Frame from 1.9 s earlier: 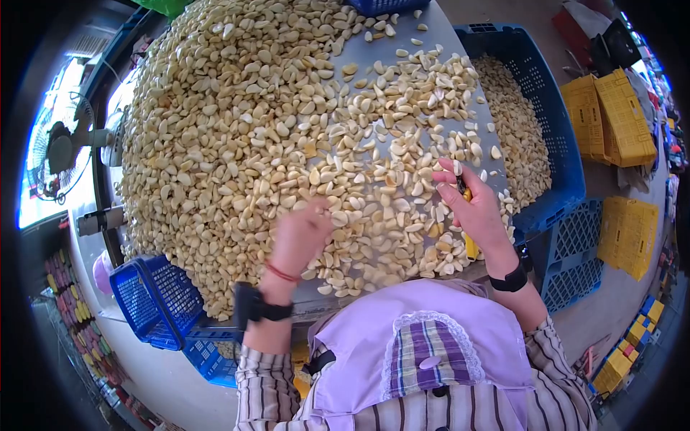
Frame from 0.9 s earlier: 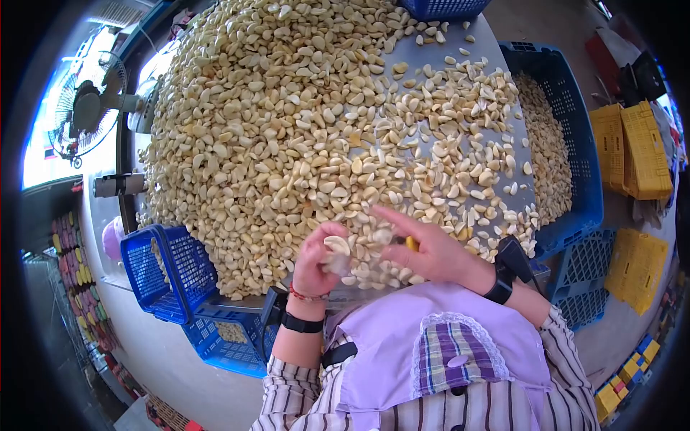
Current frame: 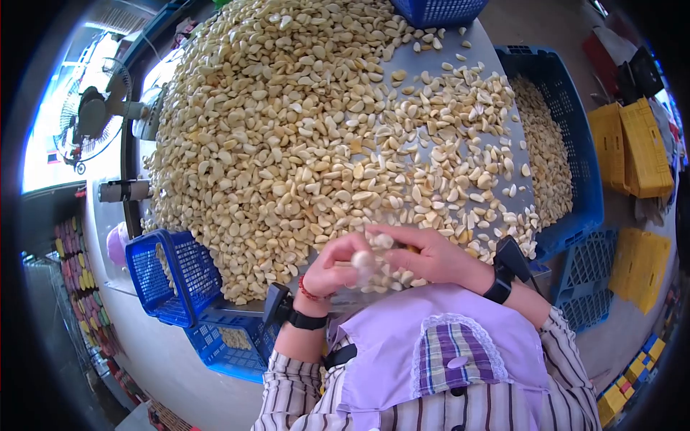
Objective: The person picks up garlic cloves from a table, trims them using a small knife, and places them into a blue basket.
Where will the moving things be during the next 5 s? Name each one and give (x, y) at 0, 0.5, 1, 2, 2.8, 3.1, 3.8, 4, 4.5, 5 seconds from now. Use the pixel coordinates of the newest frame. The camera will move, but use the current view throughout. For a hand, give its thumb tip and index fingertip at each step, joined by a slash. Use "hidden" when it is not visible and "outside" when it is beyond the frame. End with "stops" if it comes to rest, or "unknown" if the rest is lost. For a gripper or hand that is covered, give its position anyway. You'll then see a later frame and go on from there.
small yellow-handled knife: (412, 248) (427, 239) (425, 234) (425, 233) (492, 225) (474, 227) (440, 245) (437, 253) (475, 232) (450, 242)
peeled garlic clove: hidden hidden hidden hidden hidden hidden (369, 217) (397, 224) hidden hidden
left hand: (371, 265)/(371, 260) (306, 177)/(299, 171) (290, 175)/(289, 170) (266, 205)/(276, 212) (364, 194)/(361, 162) (279, 175)/(283, 168) (362, 226)/(363, 218) (389, 233)/(384, 226) (381, 212)/(381, 209) (403, 223)/(405, 218)
right hand: (389, 258)/(371, 226) (402, 232)/(392, 210) (397, 235)/(392, 199) (401, 236)/(397, 197) (497, 186)/(478, 172) (472, 186)/(452, 175) (418, 247)/(418, 200) (408, 264)/(410, 203) (471, 197)/(460, 175) (433, 244)/(432, 200)

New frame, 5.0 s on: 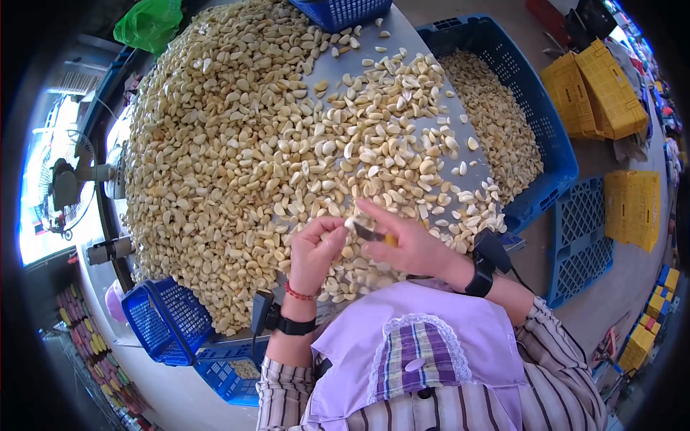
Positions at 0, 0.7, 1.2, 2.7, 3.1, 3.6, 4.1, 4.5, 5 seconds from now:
small yellow-handled knife: (389, 239) (417, 228) (395, 242) (401, 235) (388, 231) (411, 225) (414, 219) (388, 226) (422, 216)
peeled garlic clove: hidden (329, 186) (344, 217) hidden hidden hidden hidden hidden hidden
handful of garlic cloves: hidden hidden hidden hidden hidden (262, 208) (294, 214) (324, 221) hidden
peeled garlic clove: hidden hidden hidden hidden hidden hidden (338, 146) (347, 215) hidden
left hand: (342, 231)/(345, 225) (323, 190)/(324, 184) (342, 225)/(331, 217) (298, 200)/(291, 201) (316, 216)/(316, 211) (252, 185)/(258, 174) (330, 154)/(330, 150) (335, 221)/(345, 212) (127, 318)/(126, 315)
right hand: (368, 246)/(363, 202) (397, 195)/(382, 174) (370, 249)/(362, 202) (376, 217)/(364, 190) (362, 237)/(353, 197) (391, 201)/(381, 180) (395, 200)/(387, 175) (356, 228)/(346, 191) (411, 177)/(396, 161)

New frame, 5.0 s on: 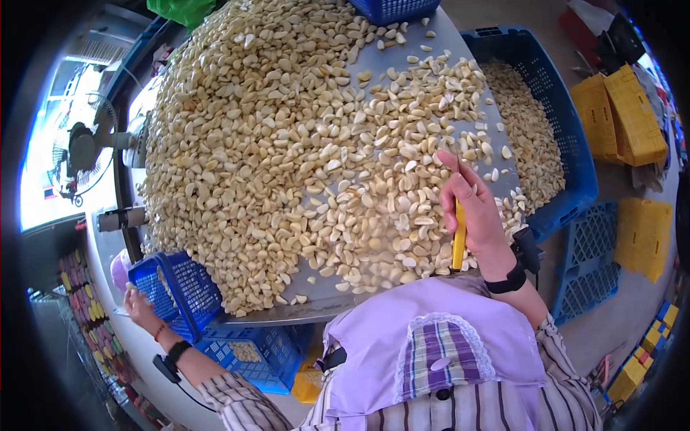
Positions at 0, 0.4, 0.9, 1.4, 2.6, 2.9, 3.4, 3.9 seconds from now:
small yellow-handled knife: (460, 215) (449, 222) (435, 232) (427, 236) (476, 218) (492, 219) (507, 215) (411, 253)
left hand: (133, 289)/(132, 285) (282, 242)/(270, 239) (297, 219)/(287, 211) (294, 206)/(299, 212) (380, 208)/(374, 211) (396, 199)/(399, 193) (415, 230)/(412, 190) (263, 189)/(260, 169)
right hand: (456, 176)/(440, 158) (441, 186)/(427, 172) (418, 200)/(405, 186) (408, 212)/(396, 198) (469, 186)/(454, 157) (493, 182)/(477, 157) (513, 173)/(495, 154) (381, 268)/(355, 246)

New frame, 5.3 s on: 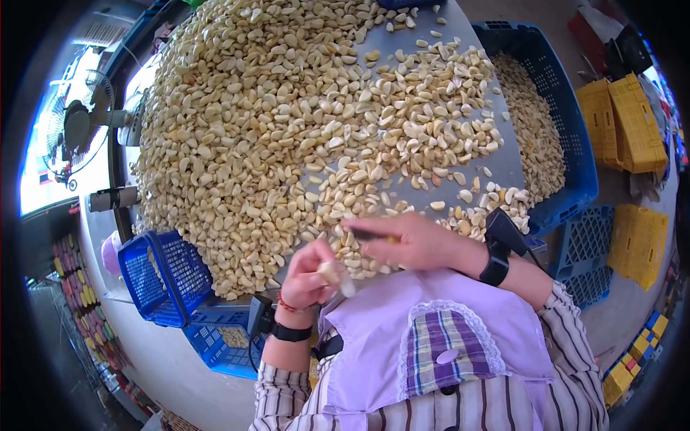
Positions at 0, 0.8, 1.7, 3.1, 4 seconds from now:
small yellow-handled knife: (390, 238) (424, 216) (414, 241) (475, 192) (449, 207)
handful of garlic cloves: (328, 270) hidden (348, 245) hidden hidden
left hand: (316, 276)/(327, 261) (346, 229)/(351, 214) (369, 243)/(362, 239) (401, 218)/(407, 203) (327, 228)/(331, 219)
right hand: (364, 252)/(342, 219) (397, 217)/(386, 186) (390, 258)/(370, 206) (469, 150)/(451, 139) (435, 170)/(420, 160)

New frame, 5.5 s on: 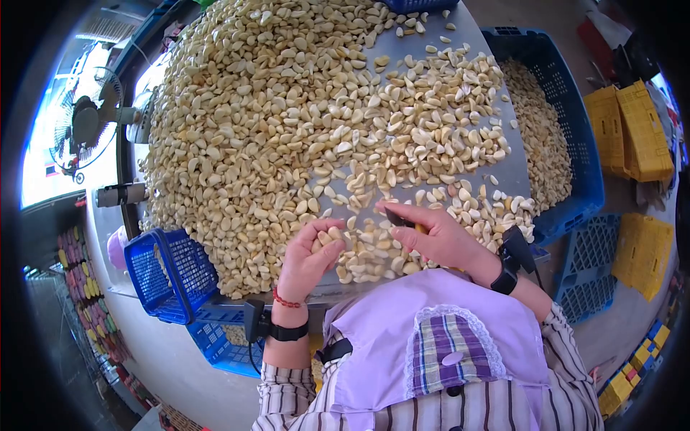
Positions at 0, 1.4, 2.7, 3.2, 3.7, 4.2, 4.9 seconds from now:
small yellow-handled knife: (419, 227) (408, 249) (440, 229) (435, 230) (426, 231) (418, 225) (411, 232)
handful of garlic cloves: (327, 238) (351, 247) (276, 227) (305, 203) (317, 210) (334, 219) (344, 236)
peeled garlic clove: hidden hidden hidden hidden hidden (352, 216) (375, 229)
left hand: (339, 240)/(331, 209) (372, 246)/(371, 231) (268, 217)/(276, 201) (314, 199)/(310, 192) (330, 198)/(321, 191) (348, 221)/(348, 211) (369, 237)/(359, 231)
right hand: (395, 234)/(382, 204) (388, 269)/(363, 217) (419, 208)/(404, 181) (414, 211)/(400, 185) (403, 217)/(390, 193) (393, 233)/(381, 196) (389, 246)/(369, 211)

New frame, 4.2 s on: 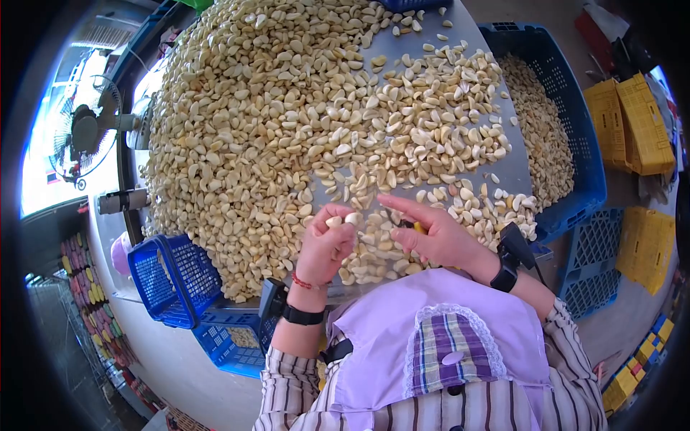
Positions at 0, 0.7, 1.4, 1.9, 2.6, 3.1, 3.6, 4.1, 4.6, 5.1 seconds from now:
small yellow-handled knife: (418, 227) (411, 235) (434, 226) (448, 222) (434, 236) (422, 235) (431, 235) (426, 237) (422, 237) (404, 253)
handful of garlic cloves: (334, 222) (345, 239) hidden hidden hidden hidden hidden hidden hidden hidden
peeled garlic clove: (353, 219) (375, 231) hidden hidden hidden hidden hidden hidden hidden hidden
peeled garlic clove: hidden hidden hidden hidden (349, 239) (271, 266) (297, 254) hidden hidden hidden
left hand: (348, 224)/(349, 214) (370, 240)/(359, 234) (209, 233)/(193, 227) (309, 210)/(302, 217) (349, 250)/(346, 237) (272, 261)/(275, 255) (296, 254)/(299, 251) (304, 234)/(298, 227) (300, 221)/(294, 222) (347, 245)/(347, 248)
right hand: (394, 236)/(381, 199) (389, 249)/(369, 214) (415, 197)/(399, 177) (437, 185)/(420, 169) (410, 215)/(398, 192) (398, 236)/(383, 207) (408, 225)/(394, 204) (403, 221)/(391, 203) (399, 233)/(386, 213) (382, 269)/(366, 227)

